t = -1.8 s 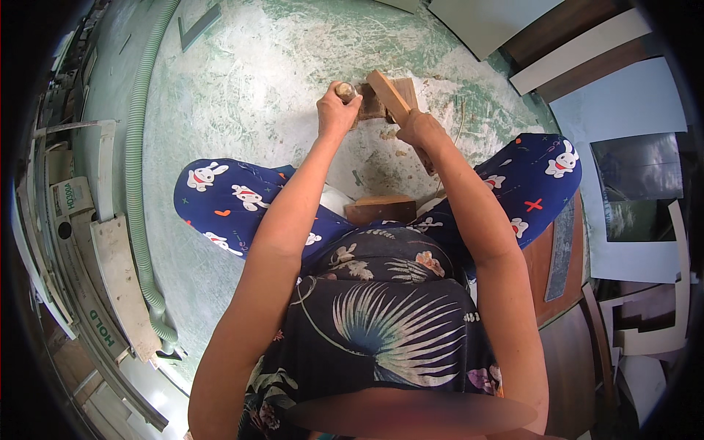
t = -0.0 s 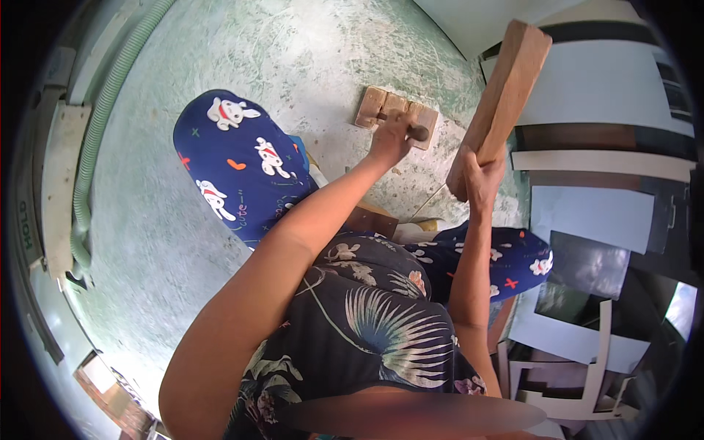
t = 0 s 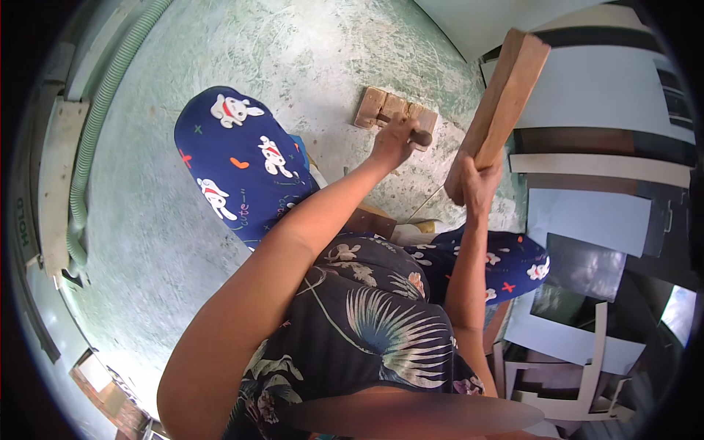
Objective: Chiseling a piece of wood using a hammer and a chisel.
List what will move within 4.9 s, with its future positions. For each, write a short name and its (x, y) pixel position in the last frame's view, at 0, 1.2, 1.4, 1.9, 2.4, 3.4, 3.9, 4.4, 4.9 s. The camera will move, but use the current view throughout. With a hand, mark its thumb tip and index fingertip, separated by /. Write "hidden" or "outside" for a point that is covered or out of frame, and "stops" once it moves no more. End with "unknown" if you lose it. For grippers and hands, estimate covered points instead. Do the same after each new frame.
chisel with wooden handle: (404, 129) (411, 119) (401, 122) (412, 115) stops
long wooden mallet bar: (497, 115) (483, 147) (433, 153) (475, 144) (447, 146) (461, 143) (473, 138) (452, 136) (460, 138)
left hand: (411, 142)/(415, 124) (428, 127)/(423, 113) (426, 132)/(424, 118) (425, 123)/(422, 106) (423, 121)/(419, 103) (426, 122)/(425, 107) (422, 118)/(419, 101) (428, 123)/(426, 109) (427, 119)/(426, 105)
right hand: (463, 155)/(479, 140) (445, 182)/(461, 171) (427, 189)/(440, 171) (442, 183)/(457, 171) (429, 183)/(438, 170) (437, 178)/(448, 167) (439, 177)/(453, 164) (429, 174)/(442, 158) (434, 173)/(446, 161)

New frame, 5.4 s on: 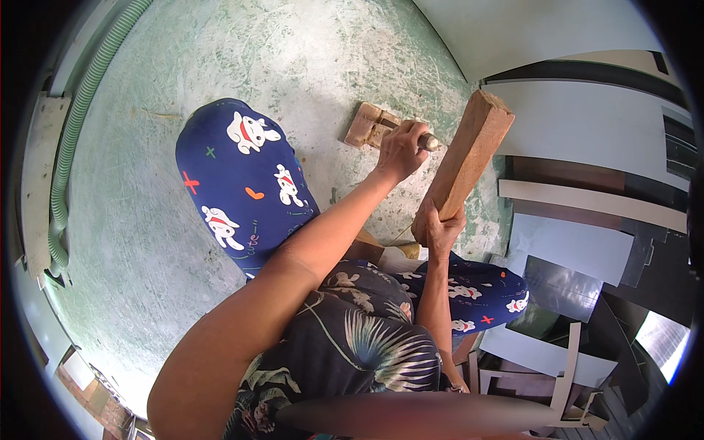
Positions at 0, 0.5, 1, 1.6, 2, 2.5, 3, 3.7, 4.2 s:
long wooden mallet bar: (463, 167) (464, 167) (463, 167) (444, 172) (469, 172) (462, 177) (436, 176) (460, 170) (447, 171)
left hand: (424, 146)/(425, 131) (426, 143)/(424, 130) (423, 146)/(425, 130) (428, 144)/(431, 129) (428, 143)/(431, 127) (429, 143)/(434, 125) (425, 149)/(430, 132) (426, 139)/(429, 120) (428, 134)/(432, 116)

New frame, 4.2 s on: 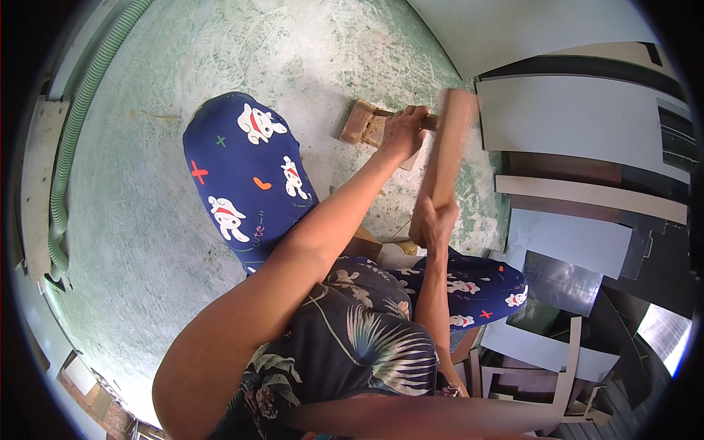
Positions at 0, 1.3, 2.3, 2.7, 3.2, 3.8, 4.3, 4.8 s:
long wooden mallet bar: (443, 166) (453, 162) (455, 160) (456, 160) (459, 160) (459, 161) (466, 162) (468, 162)

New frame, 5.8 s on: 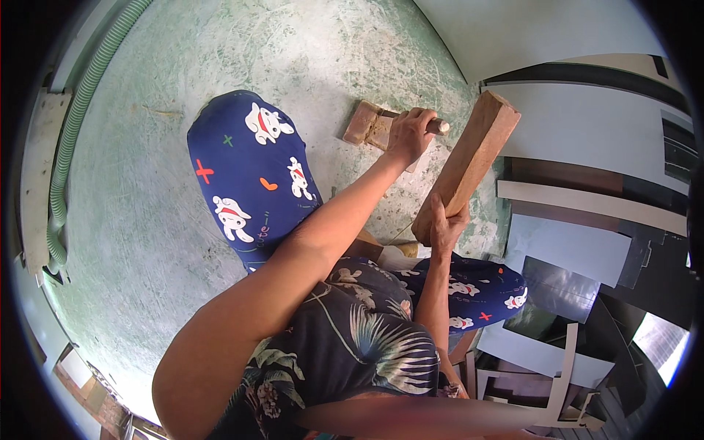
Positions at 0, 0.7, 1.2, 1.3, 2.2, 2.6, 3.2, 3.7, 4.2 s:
chisel with wooden handle: (418, 121) (416, 124) (418, 122) (419, 122) (415, 123) (416, 119) (409, 115) (369, 99) (370, 95)
long wooden mallet bar: (466, 167) (447, 169) (456, 165) (456, 165) (443, 167) (484, 173) (463, 165) (450, 154) (417, 169)
left hand: (431, 132)/(434, 115) (428, 134)/(431, 115) (432, 134)/(435, 116) (431, 134)/(434, 115) (430, 133)/(433, 116) (429, 132)/(432, 114) (426, 123)/(423, 107) (384, 94)/(373, 88) (383, 94)/(375, 88)
right hand: (435, 196)/(446, 189) (426, 195)/(435, 187) (428, 195)/(441, 185) (428, 196)/(441, 186) (421, 195)/(432, 184) (439, 199)/(453, 190) (433, 193)/(446, 184) (426, 184)/(444, 167) (407, 184)/(424, 172)

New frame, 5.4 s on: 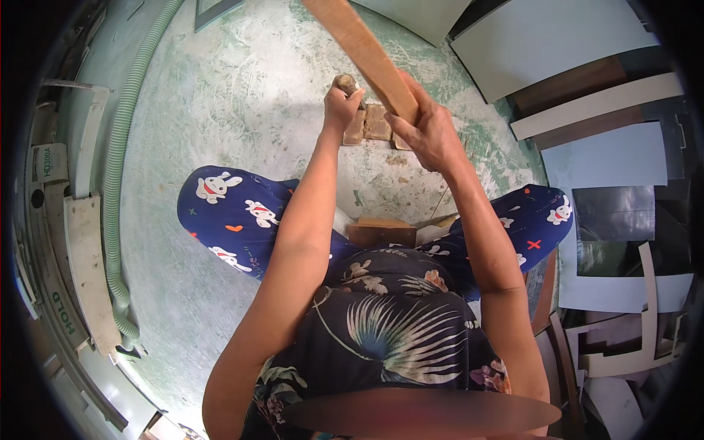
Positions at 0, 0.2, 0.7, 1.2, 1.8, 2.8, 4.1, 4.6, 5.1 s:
long wooden mallet bar: (381, 73) (373, 97) (401, 93) (442, 120) (432, 151) stops
left hand: (365, 93)/(355, 89) (363, 90)/(354, 84) (336, 86)/(328, 88) (348, 85)/(344, 87) (350, 87)/(344, 89) (350, 86)/(342, 88) (351, 87)/(345, 89) (352, 81)/(349, 82) (356, 90)/(351, 91)
right hand: (397, 118)/(405, 80) (389, 126)/(392, 91) (405, 125)/(411, 95) (439, 141)/(451, 122) (429, 166)/(442, 156) stops

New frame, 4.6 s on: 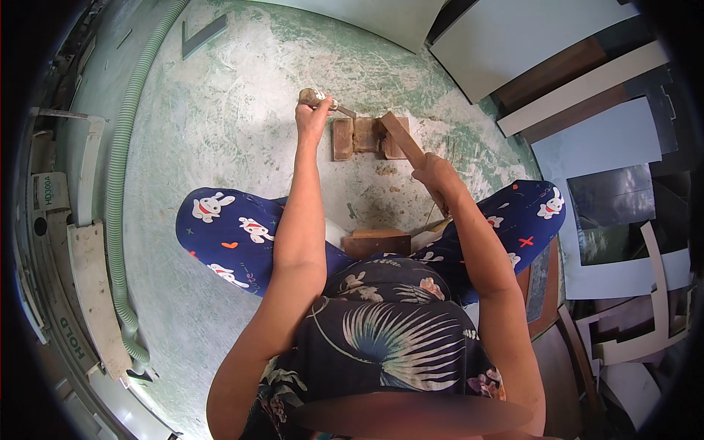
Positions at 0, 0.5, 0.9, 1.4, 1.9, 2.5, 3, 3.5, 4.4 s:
chisel with wooden handle: (322, 102) (327, 109) (332, 116) (322, 113) (327, 118) (323, 127) (336, 129) stops
long wooden mallet bar: (417, 158) (415, 157) (417, 158) (413, 157) (415, 158) (412, 154) (415, 153) (370, 98) (400, 120)
left hand: (330, 97)/(328, 98) (335, 105)/(331, 106) (341, 113)/(332, 120) (332, 108)/(324, 112) (338, 114)/(329, 117) (332, 124)/(324, 125) (346, 125)/(336, 128) (352, 123)/(336, 117) (349, 120)/(334, 116)
right hand: (414, 174)/(426, 162) (412, 174)/(425, 163) (413, 173)/(426, 162) (414, 178)/(422, 163) (416, 178)/(423, 163) (415, 172)/(422, 163) (420, 173)/(426, 159) (391, 154)/(394, 109) (409, 152)/(416, 120)

